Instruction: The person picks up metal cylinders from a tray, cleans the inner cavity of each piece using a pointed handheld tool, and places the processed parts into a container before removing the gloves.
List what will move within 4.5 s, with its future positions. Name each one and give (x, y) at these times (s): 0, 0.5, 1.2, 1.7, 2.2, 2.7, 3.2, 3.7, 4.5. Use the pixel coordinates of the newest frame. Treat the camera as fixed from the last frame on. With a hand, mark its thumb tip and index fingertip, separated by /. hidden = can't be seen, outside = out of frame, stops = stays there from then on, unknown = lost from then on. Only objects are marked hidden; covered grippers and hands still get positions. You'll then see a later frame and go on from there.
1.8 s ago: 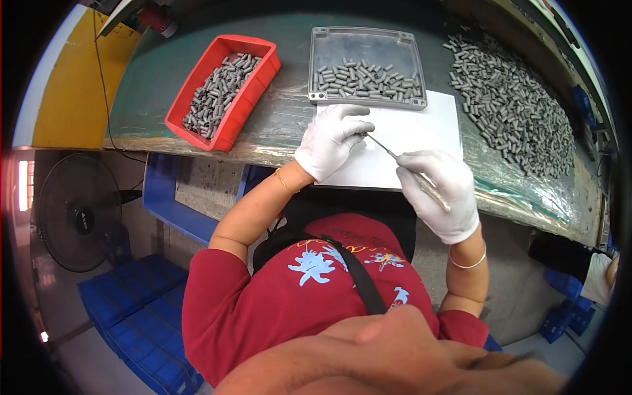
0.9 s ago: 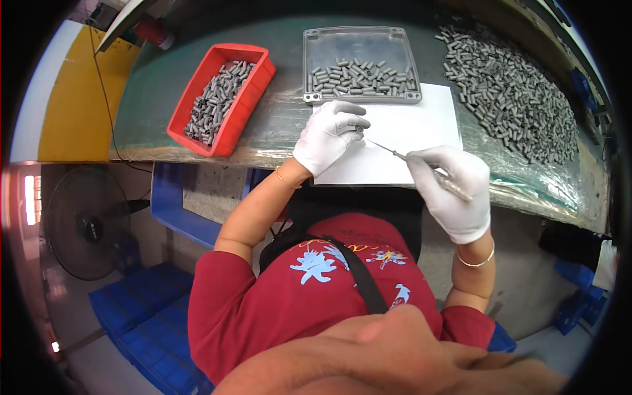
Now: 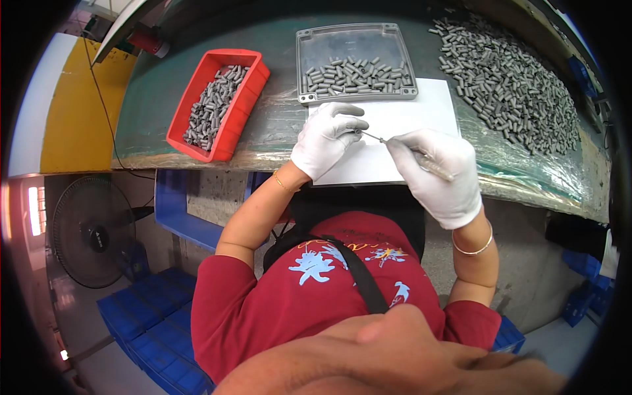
pointed metal hand tool: (407, 152) (387, 148) (422, 164) (391, 177) (379, 174) (379, 173) (371, 162) (380, 169) (363, 173)
small gray metal cylinder: (357, 130) (362, 138) (352, 127) (347, 124) (348, 126) (347, 127) (360, 139) (357, 137) (339, 125)
left hand: (355, 138)/(365, 126) (364, 141)/(379, 133) (356, 137)/(359, 124) (349, 131)/(349, 118) (350, 132)/(350, 121) (350, 133)/(351, 122) (356, 142)/(366, 132) (356, 142)/(359, 135) (341, 131)/(342, 121)
right hand: (393, 146)/(393, 141) (377, 144)/(378, 143) (418, 162)/(418, 158) (387, 178)/(388, 171) (375, 189)/(380, 179) (373, 188)/(379, 179) (375, 171)/(372, 166) (383, 181)/(377, 172) (356, 193)/(363, 178)

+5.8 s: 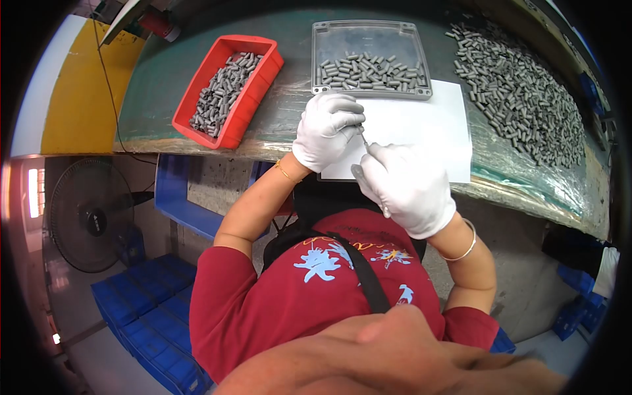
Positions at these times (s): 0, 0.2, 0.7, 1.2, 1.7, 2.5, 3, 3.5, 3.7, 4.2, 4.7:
pointed metal hand tool: (373, 164) (377, 154) (415, 165) (381, 171) (377, 169) (388, 163) (422, 170) (414, 187) (408, 173) (406, 152) (397, 142)
small gray metal cylinder: (358, 127) (371, 135) (362, 128) (360, 125) (360, 127) (374, 137) (361, 126) (356, 116) (353, 114) (352, 114) (360, 119)
left hand: (357, 129)/(363, 119) (365, 135)/(373, 127) (362, 132)/(366, 124) (358, 130)/(362, 119) (358, 129)/(363, 122) (369, 140)/(378, 131) (362, 131)/(366, 123) (355, 124)/(359, 110) (351, 122)/(355, 108) (350, 121)/(358, 107) (356, 123)/(365, 112)
right hand: (367, 176)/(369, 166) (377, 174)/(376, 162) (404, 174)/(413, 165) (375, 184)/(378, 170) (371, 185)/(373, 169) (383, 173)/(383, 162) (412, 188)/(417, 174) (408, 202)/(413, 179) (397, 188)/(407, 170) (400, 142)/(403, 147) (386, 136)/(390, 138)

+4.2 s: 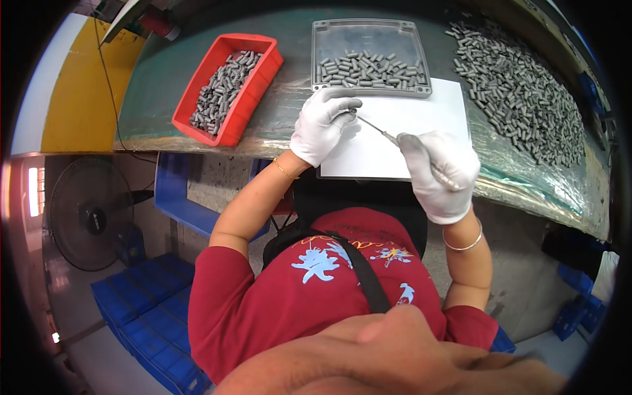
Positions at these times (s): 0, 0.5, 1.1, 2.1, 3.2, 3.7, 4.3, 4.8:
pointed metal hand tool: (405, 148) (396, 138) (394, 124) (416, 152) (397, 163) (396, 163) (401, 160) (431, 143)
small gray metal cylinder: (352, 112) (360, 116) (377, 128) (364, 123) (364, 124) (369, 130) (375, 122) (356, 108)
left hand: (350, 118)/(357, 104) (356, 121)/(365, 109) (368, 132)/(381, 120) (361, 127)/(369, 120) (361, 131)/(367, 122) (365, 135)/(372, 128) (368, 127)/(374, 119) (354, 114)/(356, 103)
right hand: (399, 137)/(402, 143) (385, 132)/(389, 134) (381, 119)/(385, 122) (413, 161)/(416, 152) (396, 176)/(398, 171) (389, 176)/(393, 166) (400, 185)/(403, 176) (445, 156)/(434, 144)

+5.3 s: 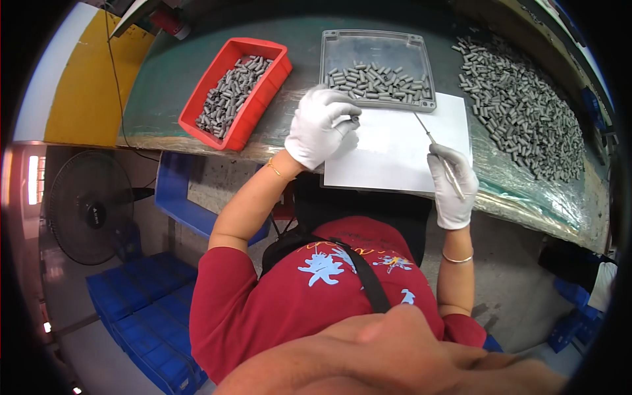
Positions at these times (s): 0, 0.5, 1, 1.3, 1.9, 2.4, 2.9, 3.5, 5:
pointed metal hand tool: (439, 154) (400, 174) (312, 74) (331, 75) (308, 59) (394, 67) (378, 65) (390, 61) (297, 62)
white work glove: hidden hidden (411, 136) (385, 138) (328, 103) (410, 116) (396, 114) hidden (321, 133)
left hand: (352, 123)/(354, 112) (269, 82)/(262, 61) (326, 63)/(352, 65) (351, 45)/(365, 79) (305, 34)/(316, 60) (242, 267)/(242, 257) (247, 283)/(195, 255) (302, 309)/(240, 237) (317, 39)/(309, 86)
right hand: (429, 160)/(434, 147) (368, 171)/(380, 156) (382, 115)/(392, 102) (358, 105)/(357, 88) (389, 392)/outside outside outside outside (502, 317)/outside

